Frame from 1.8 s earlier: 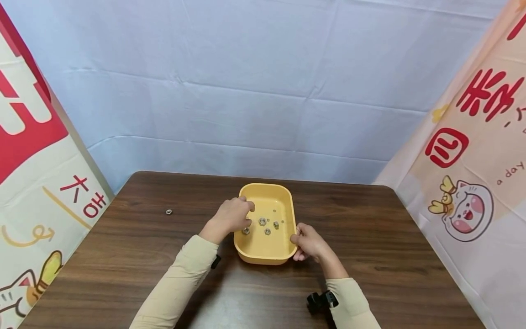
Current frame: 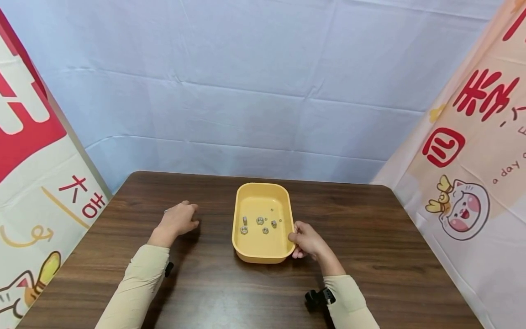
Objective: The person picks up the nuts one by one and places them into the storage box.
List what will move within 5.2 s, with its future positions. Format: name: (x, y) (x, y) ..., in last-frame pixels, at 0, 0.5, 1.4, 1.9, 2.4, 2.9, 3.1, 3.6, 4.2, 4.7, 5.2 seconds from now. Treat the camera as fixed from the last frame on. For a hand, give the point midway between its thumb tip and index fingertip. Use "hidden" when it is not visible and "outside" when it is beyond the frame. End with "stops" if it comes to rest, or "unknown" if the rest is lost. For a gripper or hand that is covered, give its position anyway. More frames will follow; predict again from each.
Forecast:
silver hex nut: (167, 212) (167, 212) (167, 212) (167, 212) (168, 213) (170, 214) (170, 213) (173, 215) (176, 217) stops
left hand: (205, 215) (191, 218) (176, 218) (173, 216) (173, 217) (177, 217) (178, 218) (180, 217) (183, 217) (184, 212) (186, 213)

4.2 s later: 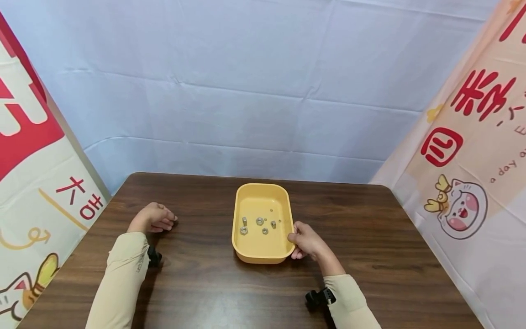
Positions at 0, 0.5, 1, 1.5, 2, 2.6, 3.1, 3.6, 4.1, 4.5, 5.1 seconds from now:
silver hex nut: (175, 218) (176, 214) (177, 215) (189, 222) (199, 221) (211, 217) (223, 216) (234, 211) (244, 208) (246, 213) hidden
left hand: (182, 218) (183, 213) (185, 214) (197, 221) (207, 222) (220, 219) (231, 218) (241, 213) (251, 211) (253, 214) (253, 217)

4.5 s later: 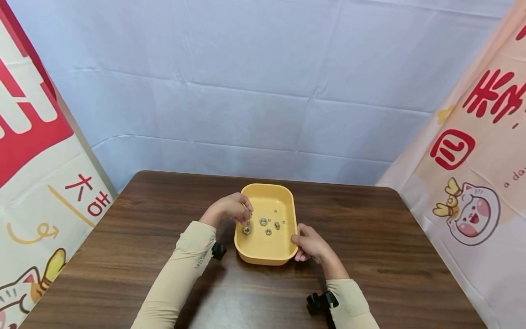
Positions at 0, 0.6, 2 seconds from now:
silver hex nut: (250, 213) hidden (256, 231)

